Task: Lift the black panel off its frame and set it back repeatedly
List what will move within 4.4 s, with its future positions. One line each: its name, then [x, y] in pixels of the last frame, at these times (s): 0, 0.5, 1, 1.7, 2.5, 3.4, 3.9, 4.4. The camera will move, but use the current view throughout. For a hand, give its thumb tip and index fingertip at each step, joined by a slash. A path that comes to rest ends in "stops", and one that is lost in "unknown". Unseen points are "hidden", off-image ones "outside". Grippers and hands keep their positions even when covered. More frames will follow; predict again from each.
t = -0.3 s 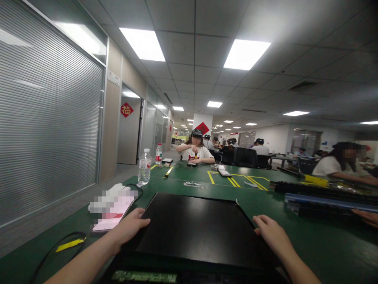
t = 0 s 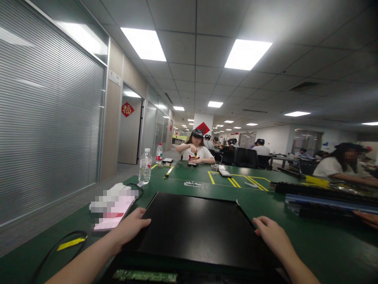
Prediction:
left hand: [154, 218]/[152, 213] [154, 219]/[152, 213] [155, 218]/[152, 212] [151, 214]/[151, 209] [146, 226]/[145, 224] [145, 228]/[144, 225] [146, 227]/[146, 221] [143, 255]/[156, 232]
right hand: [255, 218]/[252, 224] [256, 221]/[253, 227] [255, 223]/[253, 226] stops

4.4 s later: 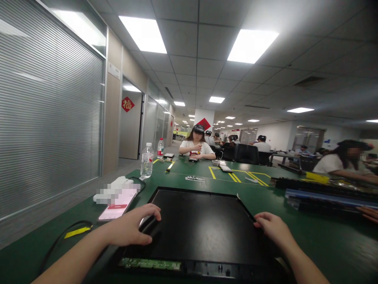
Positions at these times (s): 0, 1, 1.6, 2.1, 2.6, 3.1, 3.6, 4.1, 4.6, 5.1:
thin black panel: [197, 223] [197, 223] [197, 223] [197, 223] [197, 219] [197, 216] [196, 217] [196, 216] [197, 216] [199, 208]
left hand: [148, 242]/[160, 222] [137, 256]/[161, 228] [147, 221]/[157, 214] [141, 217]/[153, 208] [140, 213]/[152, 200] [146, 200]/[146, 191] [151, 201]/[149, 192] [153, 203]/[155, 199] [157, 205]/[157, 199] [155, 198]/[159, 187]

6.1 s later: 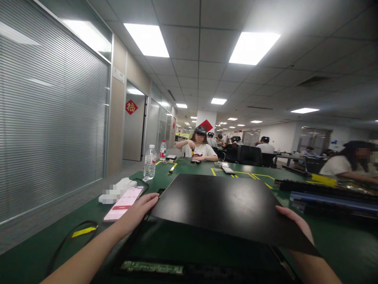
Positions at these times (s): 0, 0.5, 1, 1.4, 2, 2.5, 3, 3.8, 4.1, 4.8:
thin black panel: [220, 205] [245, 207] [270, 209] [289, 210] [281, 213] [281, 211] [272, 199] [217, 198] [212, 199] [207, 213]
left hand: [157, 197]/[161, 195] [158, 226]/[161, 211] [149, 223]/[161, 211] [148, 222]/[160, 210] [146, 220]/[159, 209] [144, 221]/[159, 210] [147, 218]/[159, 208] [155, 194]/[156, 186] [155, 197]/[156, 185] [159, 207]/[157, 199]

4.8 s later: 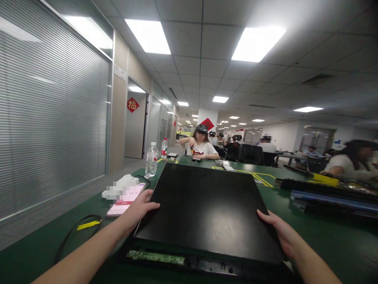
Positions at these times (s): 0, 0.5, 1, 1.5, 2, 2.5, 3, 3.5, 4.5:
left hand: [161, 203]/[159, 194] [162, 207]/[160, 199] stops

